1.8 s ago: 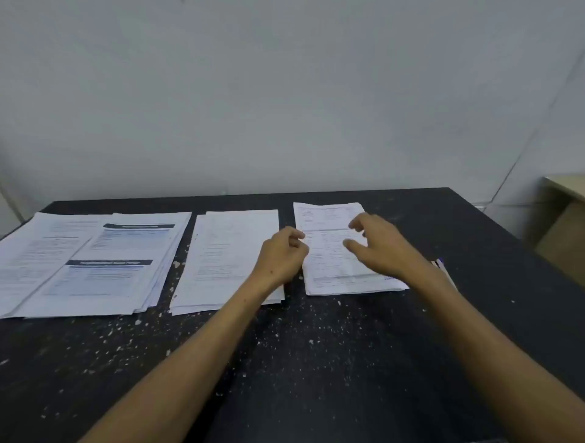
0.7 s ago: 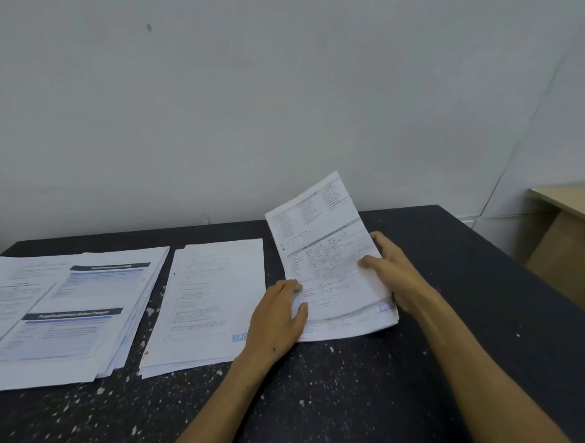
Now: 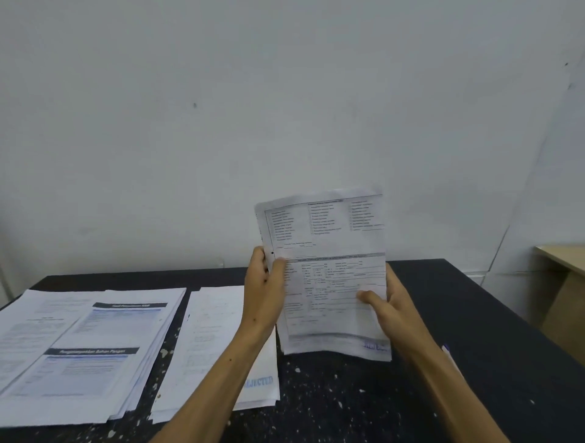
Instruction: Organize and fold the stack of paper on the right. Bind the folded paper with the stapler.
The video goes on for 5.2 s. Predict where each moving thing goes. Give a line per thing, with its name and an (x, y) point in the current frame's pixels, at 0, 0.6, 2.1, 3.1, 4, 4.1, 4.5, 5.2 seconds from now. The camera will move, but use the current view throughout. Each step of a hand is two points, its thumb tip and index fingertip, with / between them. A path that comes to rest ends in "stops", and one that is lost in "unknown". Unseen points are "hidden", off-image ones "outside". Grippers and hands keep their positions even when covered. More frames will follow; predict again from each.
stack of printed forms: (327, 274) (338, 277) (272, 368) (275, 438) stops
small purple and white stapler: (450, 358) hidden hidden (445, 364) (375, 338) (374, 341) stops
left hand: (280, 255)/(281, 254) (291, 224)/(299, 236) (330, 260)/(314, 278) (339, 356)/(335, 363) stops
right hand: (359, 290)/(359, 260) (373, 238)/(391, 225) (358, 288)/(347, 309) (423, 357)/(465, 335) (366, 349)/(369, 338) stops

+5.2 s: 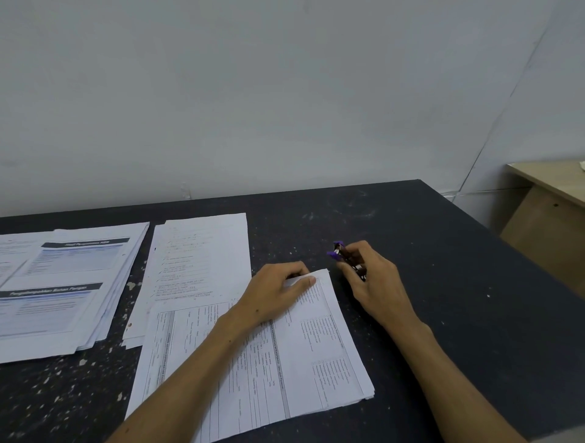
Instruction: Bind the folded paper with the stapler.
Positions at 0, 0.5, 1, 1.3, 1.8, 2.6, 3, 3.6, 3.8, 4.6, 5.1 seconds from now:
small purple and white stapler: (347, 259) (347, 259) (347, 259) (350, 264) (329, 262) (334, 257) (320, 263) (321, 266) (330, 267) (335, 258) (327, 265)
left hand: (314, 277)/(314, 280) (314, 277)/(313, 279) (316, 284)/(311, 277) (316, 284)/(310, 275) (329, 269)/(332, 249) (291, 263)/(297, 254) (300, 261)/(304, 253) (330, 270)/(323, 258) (323, 262)/(321, 257) (324, 239)/(327, 255) (330, 247)/(323, 262)
right hand: (339, 270)/(341, 255) (338, 272)/(345, 254) (339, 268)/(343, 252) (341, 268)/(342, 249) (331, 274)/(334, 256) (348, 260)/(350, 247) (326, 273)/(325, 247) (324, 275)/(323, 241) (323, 274)/(329, 237) (337, 264)/(337, 262) (323, 273)/(327, 266)

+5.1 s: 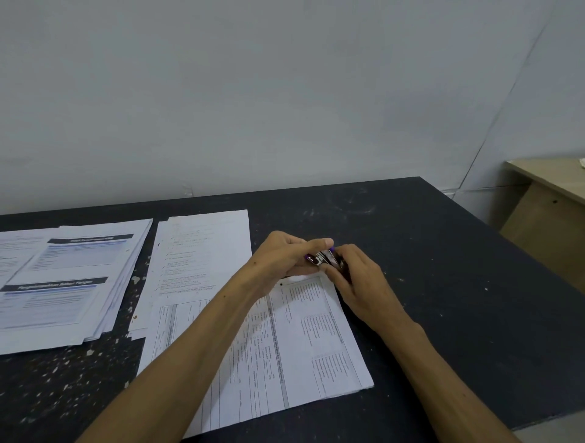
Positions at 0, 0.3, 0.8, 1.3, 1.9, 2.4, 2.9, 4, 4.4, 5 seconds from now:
small purple and white stapler: (327, 258) (337, 255) (344, 262) (349, 269) (343, 270) (340, 270) (333, 272) (332, 271) (332, 271) (337, 275)
left hand: (330, 241)/(323, 256) (334, 244)/(334, 247) (335, 246)/(334, 239) (319, 271)/(316, 274) (319, 274)/(315, 276) (322, 276)/(316, 274) (322, 275)/(315, 274) (327, 275)/(322, 270) (328, 274)/(321, 271) (328, 285)/(322, 269)
right hand: (323, 266)/(327, 260) (333, 259)/(336, 259) (340, 251)/(337, 260) (338, 257)/(338, 269) (329, 266)/(336, 270) (331, 273)/(325, 267) (330, 275)/(325, 271) (329, 272)/(325, 274) (328, 273)/(324, 275) (328, 281)/(326, 271)

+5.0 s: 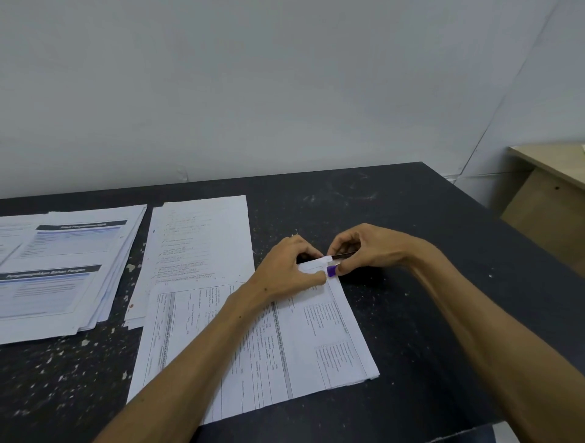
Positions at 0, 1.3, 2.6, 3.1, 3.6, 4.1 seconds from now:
small purple and white stapler: (340, 262) (358, 233) (361, 240) (357, 235) (349, 245) (348, 256)
left hand: (330, 273)/(324, 257) (323, 270)/(325, 265) (323, 263)/(328, 260) (319, 249)/(324, 252) (321, 250)/(324, 252) (321, 255)/(325, 255)
right hand: (331, 269)/(328, 259) (351, 232)/(358, 221) (356, 229)/(370, 213) (357, 233)/(363, 235) (349, 236)/(352, 241) (347, 259)/(359, 253)

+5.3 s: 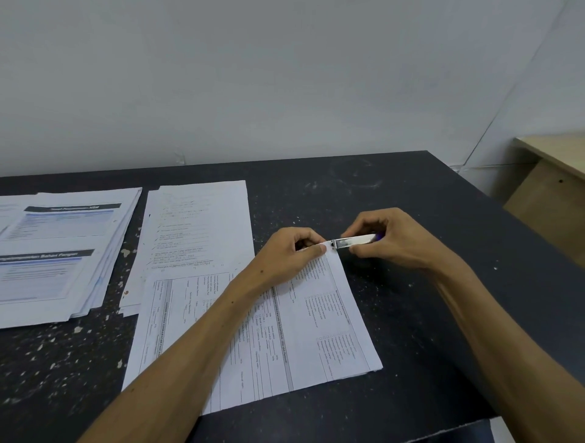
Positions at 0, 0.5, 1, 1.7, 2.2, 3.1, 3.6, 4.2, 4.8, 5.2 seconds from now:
small purple and white stapler: (356, 241) (352, 243) (350, 244) (347, 244) (345, 245) (366, 189) (357, 240) (354, 243) (351, 232) (360, 234)
right hand: (352, 248)/(347, 240) (345, 251)/(343, 244) (341, 252)/(336, 243) (340, 250)/(333, 238) (339, 251)/(331, 238) (357, 184)/(356, 184) (348, 232)/(345, 237) (343, 233)/(344, 232) (355, 208)/(345, 227) (361, 202)/(353, 225)

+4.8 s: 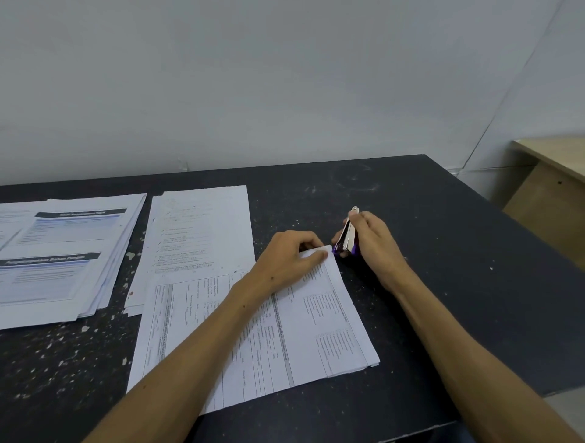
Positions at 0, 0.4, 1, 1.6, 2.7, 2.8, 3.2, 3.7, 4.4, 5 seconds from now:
small purple and white stapler: (348, 234) (357, 235) (350, 237) (353, 238) (336, 239) (335, 239) (336, 235) (364, 267) stops
left hand: (325, 249)/(325, 249) (321, 251)/(324, 245) (326, 249)/(326, 248) (325, 249)/(325, 247) (322, 247)/(317, 241) (322, 248)/(317, 242) (322, 248)/(317, 240) (322, 245)/(319, 239) (323, 253)/(322, 246) (322, 254)/(322, 251)
right hand: (351, 211)/(342, 228) (357, 204)/(350, 226) (364, 209)/(351, 224) (367, 214)/(348, 222) (351, 205)/(341, 231) (351, 205)/(341, 231) (339, 202)/(340, 224) (334, 248)/(335, 258) (337, 254)/(340, 260) (331, 257)/(339, 264)

